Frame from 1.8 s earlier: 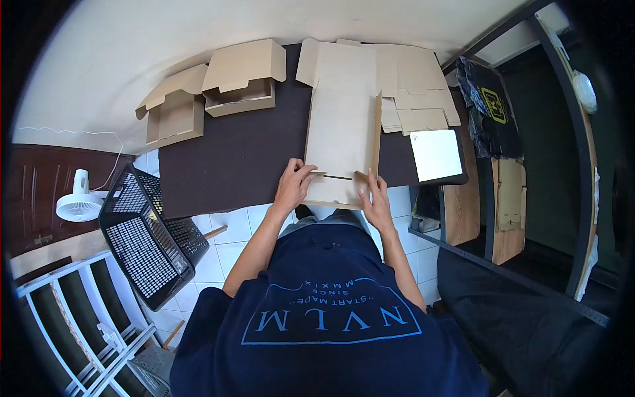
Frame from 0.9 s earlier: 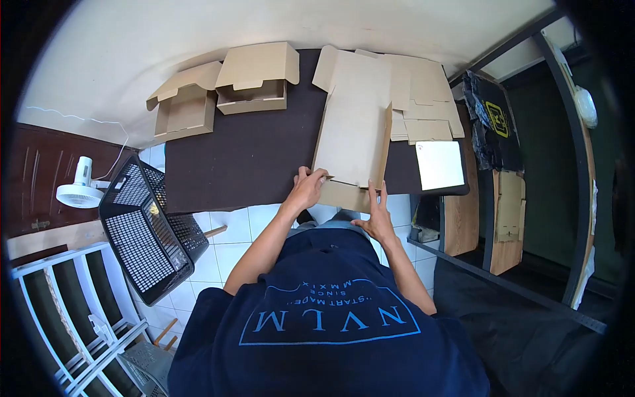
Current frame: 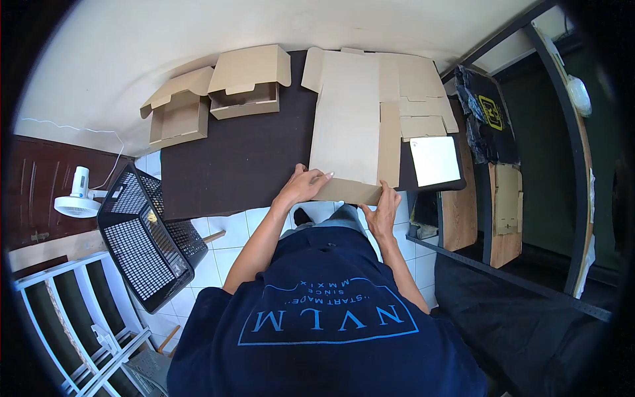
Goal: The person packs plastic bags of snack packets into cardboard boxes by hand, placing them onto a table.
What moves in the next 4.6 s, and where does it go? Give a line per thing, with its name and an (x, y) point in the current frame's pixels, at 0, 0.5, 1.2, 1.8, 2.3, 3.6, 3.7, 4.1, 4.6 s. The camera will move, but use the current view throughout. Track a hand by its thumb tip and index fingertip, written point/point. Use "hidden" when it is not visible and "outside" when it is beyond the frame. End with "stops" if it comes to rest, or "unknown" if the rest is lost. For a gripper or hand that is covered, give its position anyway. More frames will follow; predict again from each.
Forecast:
cardboard mailer box with rounded flaps: (347, 134) (351, 120) (350, 118) (346, 116) (345, 114) (338, 112) (341, 111) (354, 117) (337, 86)
left hand: (329, 178)/(323, 175) (328, 185)/(327, 173) (327, 183)/(329, 175) (344, 183)/(345, 167) (342, 178)/(341, 176) (314, 93)/(295, 93) (310, 90)/(296, 89) (328, 96)/(321, 92) (314, 73)/(306, 65)
right hand: (363, 205)/(384, 180) (385, 178)/(392, 173) (390, 183)/(389, 172) (374, 176)/(370, 165) (367, 176)/(358, 172) (387, 89)/(383, 86) (391, 90)/(388, 88) (400, 111)/(398, 114) (377, 77)/(380, 81)

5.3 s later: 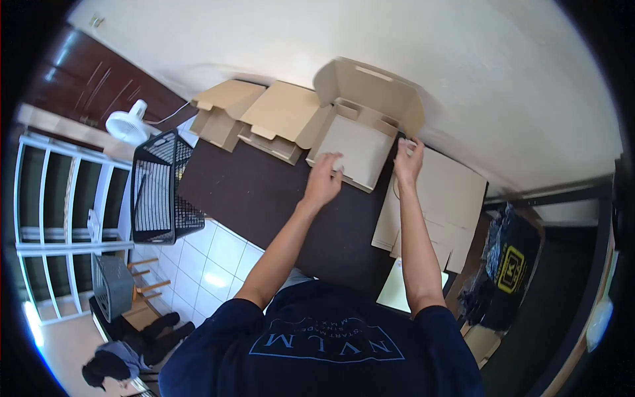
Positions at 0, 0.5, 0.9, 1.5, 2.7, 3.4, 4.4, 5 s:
cardboard mailer box with rounded flaps: (361, 127) (353, 130) (350, 136) (342, 137) stops
clear bag of yellow snacks: hidden hidden hidden hidden (189, 182) (189, 182) (194, 185) (114, 210)
left hand: (342, 170)/(340, 156) (334, 187)/(337, 180) (325, 200)/(328, 184) (287, 229)/(287, 219) (188, 267)/(189, 264) (153, 250)/(163, 251) (158, 242)/(164, 247) (113, 208)/(108, 203)
right hand: (400, 140)/(412, 137) (415, 115)/(422, 120) (411, 123)/(413, 121) (416, 160)/(420, 155) (238, 217)/(241, 216) (151, 186)/(152, 189) (198, 172)/(201, 171) (124, 202)/(125, 202)

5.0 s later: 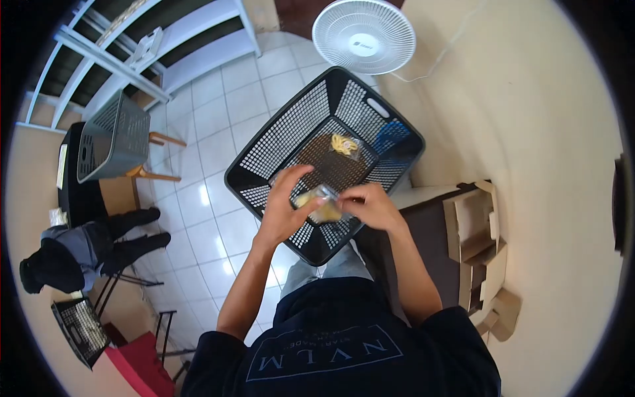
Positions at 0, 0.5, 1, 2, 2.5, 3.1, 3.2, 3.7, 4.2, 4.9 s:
clear bag of yellow snacks: (319, 204) (335, 323) (372, 343) (450, 287) (485, 241) (421, 283) (414, 285) (420, 283) (438, 271) (459, 228)
left hand: (318, 196)/(311, 171) (345, 298)/(341, 300) (384, 321)/(368, 323) (433, 282)/(430, 284) (393, 284)/(391, 280) (419, 286)/(413, 275) (414, 289)/(410, 278) (418, 291)/(416, 280) (422, 287)/(420, 272) (365, 266)/(363, 260)
right hand: (343, 204)/(340, 201) (349, 311)/(349, 308) (382, 340)/(380, 338) (460, 278)/(458, 277) (493, 236)/(492, 234) (427, 294)/(424, 286) (422, 294)/(421, 285) (424, 291)/(426, 285) (444, 279)/(445, 273) (461, 233)/(469, 229)

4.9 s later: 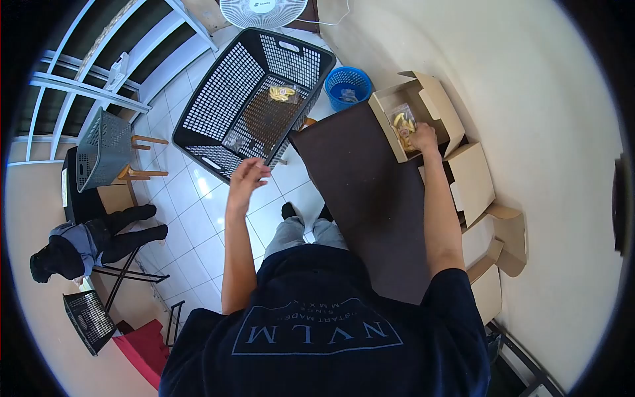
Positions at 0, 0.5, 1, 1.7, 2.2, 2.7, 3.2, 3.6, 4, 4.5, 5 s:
fuller clear bag of yellow snacks: (283, 94) (283, 94) (283, 94) (284, 95) (272, 68) (287, 98) (347, 155) (379, 197) (371, 227) (372, 218) (361, 208)
left hand: (259, 164)/(263, 162) (213, 126)/(216, 126) (260, 101)/(257, 107) (280, 96)/(266, 96) (262, 74)/(263, 74) (276, 118)/(283, 105) (320, 112)/(328, 118) (383, 152)/(386, 166) (375, 216)/(374, 215) (375, 206)/(373, 204) (360, 199)/(359, 196)
right hand: (405, 132)/(417, 128) (405, 131)/(406, 125) (368, 164)/(368, 164) (322, 232)/(323, 234) (295, 113)/(299, 117) (302, 100)/(301, 100) (363, 157)/(360, 156) (393, 197)/(391, 191) (379, 219)/(375, 217) (378, 214)/(379, 206) (364, 207)/(363, 201)

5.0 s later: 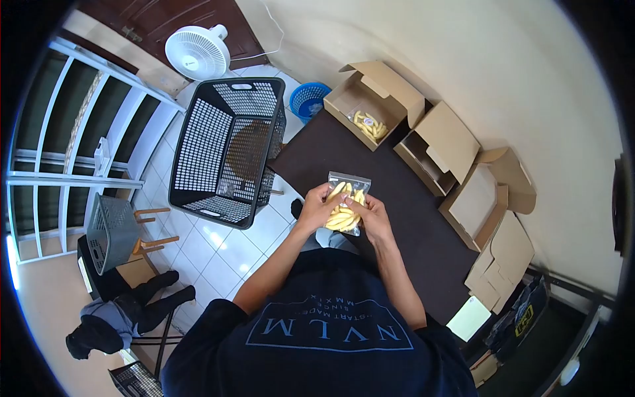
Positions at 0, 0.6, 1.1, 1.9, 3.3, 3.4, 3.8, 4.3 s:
black plastic basket: (229, 152) (229, 152) (229, 152) (229, 152) (229, 156) (229, 156) (216, 168) (176, 190)
fuller clear bag of yellow snacks: (345, 203) (365, 108) (355, 105) (348, 103) (348, 103) (348, 103) hidden hidden
left hand: (343, 196)/(342, 194) (231, 155)/(234, 154) (198, 191)/(203, 192) (230, 139)/(234, 138) (212, 207)/(212, 213) (213, 210)/(214, 210) (197, 224)/(197, 215) (163, 249)/(162, 242)
right hand: (347, 201)/(346, 197) (375, 105)/(376, 105) (363, 105)/(370, 109) (378, 102)/(391, 94) (339, 158)/(340, 155) (313, 175)/(315, 172) (232, 195)/(260, 187) (189, 203)/(197, 187)

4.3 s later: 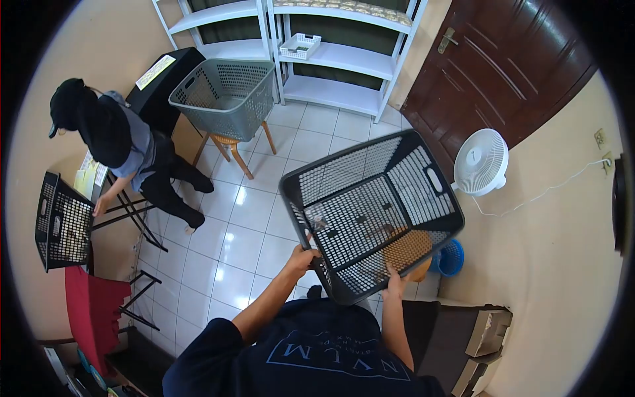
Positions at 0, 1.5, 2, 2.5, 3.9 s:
black plastic basket: (367, 216) (349, 67) (356, 56) (365, 43) (365, 46)
clear bag of pale snack sticks: hidden (405, 23) (405, 23) (405, 23) (368, 70)
left hand: (319, 253)/(310, 234) (306, 64)/(306, 63) (318, 46)/(317, 46) (332, 38)/(331, 38) (334, 37)/(332, 39)
right hand: (389, 266)/(402, 262) (386, 71)/(386, 71) (391, 57)/(390, 57) (397, 31)/(402, 34) (371, 62)/(368, 60)

